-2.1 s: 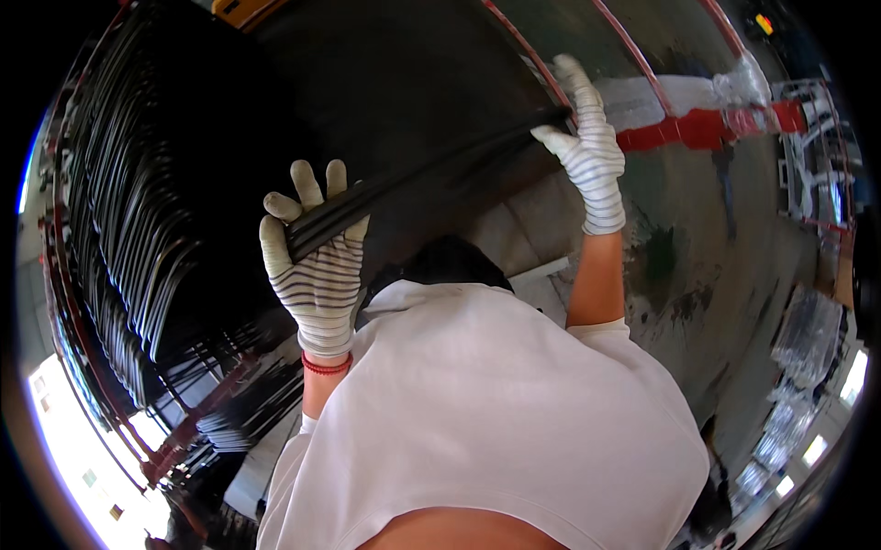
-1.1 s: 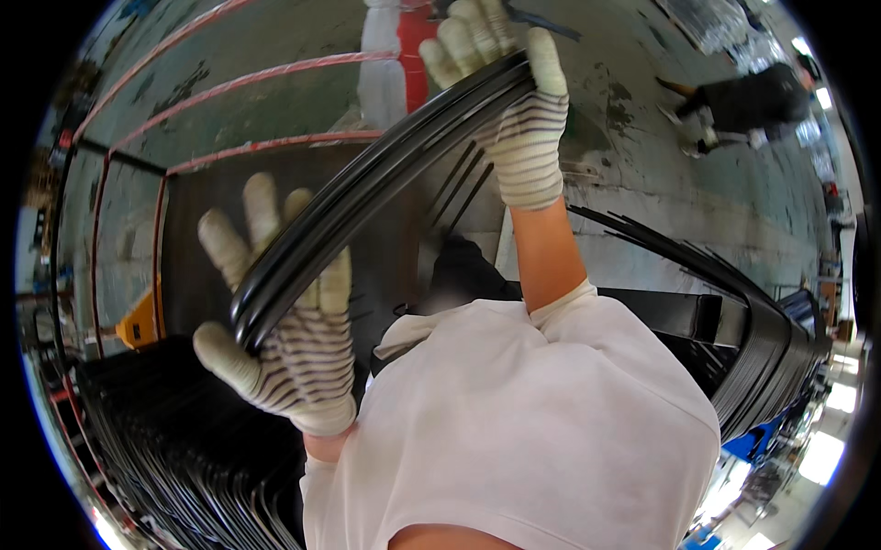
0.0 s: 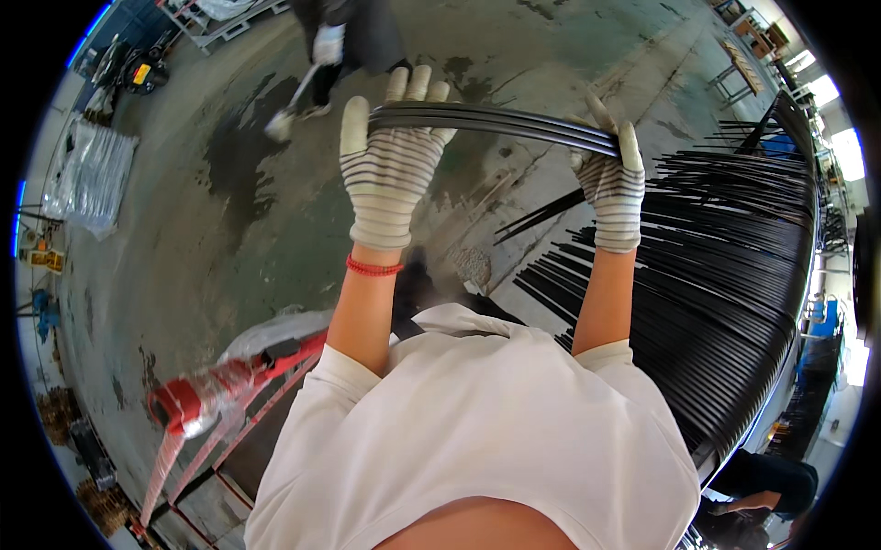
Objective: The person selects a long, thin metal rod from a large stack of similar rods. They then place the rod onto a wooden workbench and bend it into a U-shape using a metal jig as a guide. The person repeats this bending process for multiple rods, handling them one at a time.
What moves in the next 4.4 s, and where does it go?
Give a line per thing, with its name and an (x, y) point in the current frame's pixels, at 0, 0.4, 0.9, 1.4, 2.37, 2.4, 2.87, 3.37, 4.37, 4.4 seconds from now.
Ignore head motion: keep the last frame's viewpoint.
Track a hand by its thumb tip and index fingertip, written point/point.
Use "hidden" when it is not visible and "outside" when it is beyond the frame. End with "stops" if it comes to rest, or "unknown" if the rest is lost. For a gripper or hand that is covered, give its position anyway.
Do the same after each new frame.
bundle of black U-shaped metal rods: (502, 121) (560, 42) (648, 35) (678, 1) (716, 11) (716, 9) (715, 1) (720, 5) stops
left hand: (354, 98)/(406, 71) outside outside/(631, 1) outside outside outside outside outside outside outside
right hand: (636, 125)/(588, 106) (658, 76)/(631, 67) (704, 88)/(689, 79) (722, 41)/(710, 36) (739, 33)/(734, 34) (739, 32)/(734, 32) (735, 18)/(731, 19) (741, 23)/(739, 23) stops

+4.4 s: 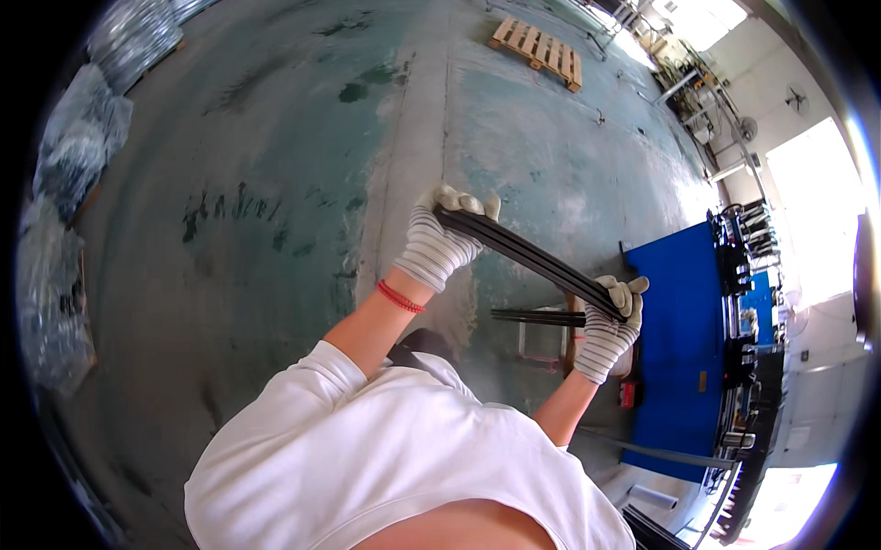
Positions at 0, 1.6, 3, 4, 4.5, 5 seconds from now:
bundle of black U-shaped metal rods: (533, 258) outside outside outside outside outside
left hand: (446, 183)/(441, 194) outside outside outside outside outside
right hand: (641, 289)/(646, 282) (564, 5)/(564, 7) outside outside outside outside

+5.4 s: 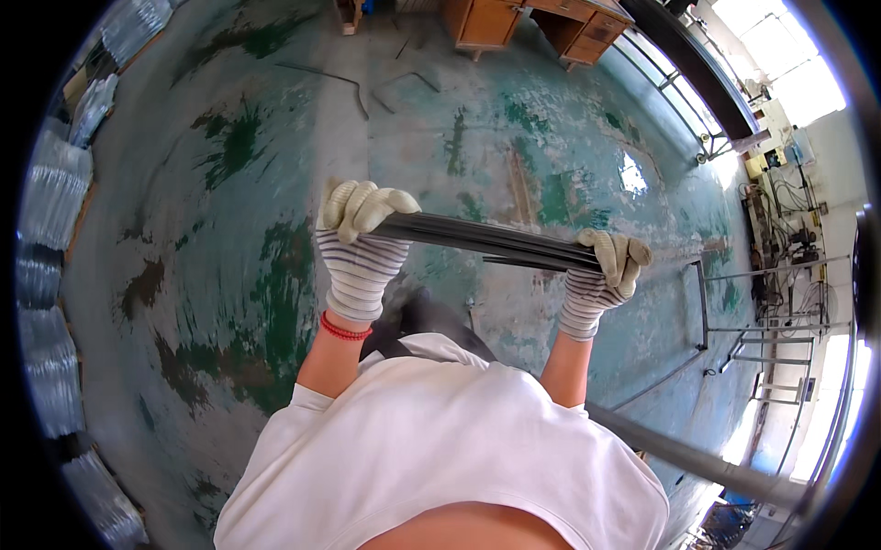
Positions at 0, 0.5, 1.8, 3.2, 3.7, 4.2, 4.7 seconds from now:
bundle of black U-shaped metal rods: (493, 241) (553, 38) outside outside outside outside (614, 2)
left hand: (340, 174)/(330, 230) outside/(464, 12) outside outside outside outside (613, 10)/(609, 8)
right hand: (645, 259)/(650, 265) (652, 88)/(659, 88) (685, 6)/outside outside/(644, 1) (637, 3)/(635, 4) (624, 10)/(625, 13) (613, 9)/(614, 11)

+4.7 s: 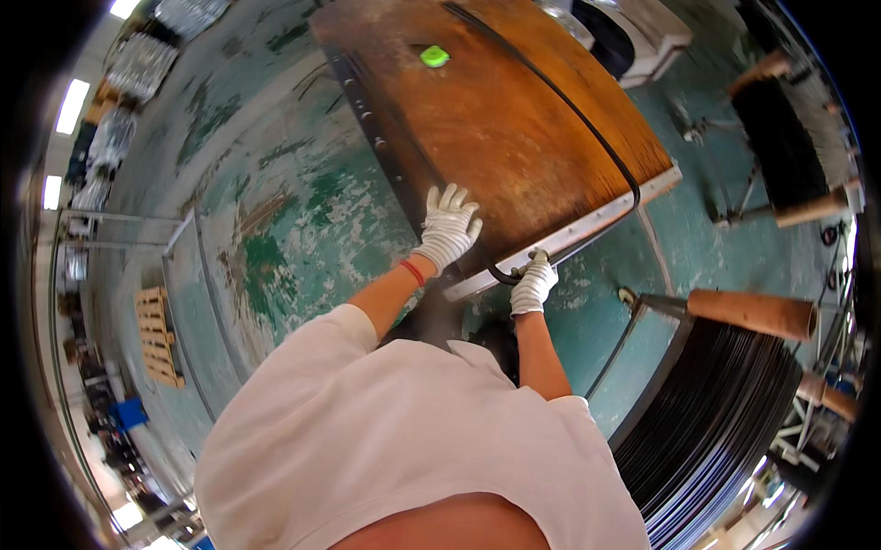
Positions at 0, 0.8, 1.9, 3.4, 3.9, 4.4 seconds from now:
bundle of black U-shaped metal rods: (578, 246) (533, 233) (537, 240) outside (809, 114) (849, 195)
left hand: (476, 224)/(473, 208) (440, 231)/(444, 224) (496, 264)/(485, 265) (511, 231)/(506, 207) (501, 271)/(502, 248) (492, 245)/(494, 241)
right hand: (541, 248)/(537, 253) (498, 237)/(497, 240) (540, 246)/(532, 237) outside unknown

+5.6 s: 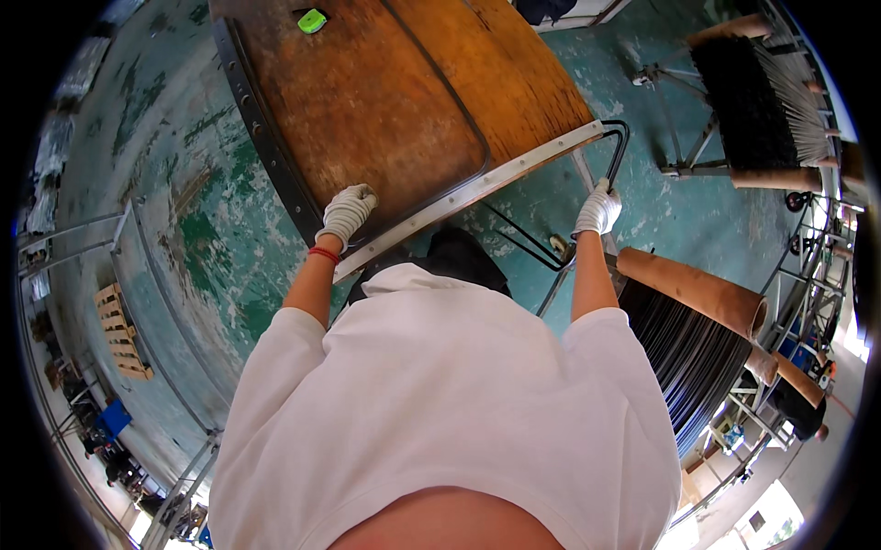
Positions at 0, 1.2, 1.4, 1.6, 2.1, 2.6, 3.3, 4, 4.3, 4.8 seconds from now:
bundle of black U-shaped metal rods: (610, 176) (556, 175) (549, 177) (526, 191) stops
left hand: (374, 200)/(371, 196) (373, 206)/(372, 201) (373, 205)/(373, 201) (350, 204)/(348, 199) (330, 206)/(319, 207) (332, 214)/(321, 194) (356, 252)/(357, 239) (338, 262)/(343, 246) (331, 242)/(342, 227) (378, 241)/(379, 221)
right hand: (605, 176)/(599, 190) (554, 155)/(549, 156) (552, 153)/(547, 153) (569, 169)/(566, 172) (483, 142)/(490, 125) (490, 137)/(486, 118) (408, 212)/(403, 202) (450, 175)/(442, 168) (507, 157)/(500, 150) (440, 194)/(426, 180)

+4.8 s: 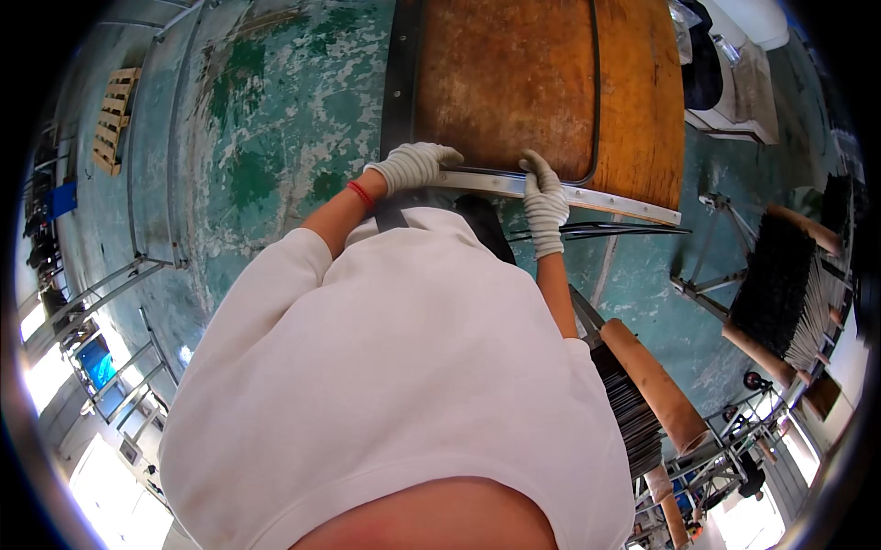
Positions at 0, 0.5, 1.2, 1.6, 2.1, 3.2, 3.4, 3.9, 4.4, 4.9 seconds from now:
single black U-shaped metal rod: (501, 172) (498, 171) (499, 177) (503, 185) (503, 187) (498, 171) (498, 172) (510, 177) (552, 177) (683, 233)
left hand: (447, 174)/(457, 157) (445, 173)/(456, 160) (444, 80)/(451, 57) (441, 34)/(430, 7) (451, 32)/(432, 7) (444, 179)/(465, 170) (446, 173)/(464, 166) (453, 175)/(469, 169) (469, 151)/(484, 142) (473, 148)/(491, 137)
right hand: (530, 174)/(527, 154) (526, 180)/(523, 162) (566, 121)/(578, 102) (580, 102)/(599, 79) unknown

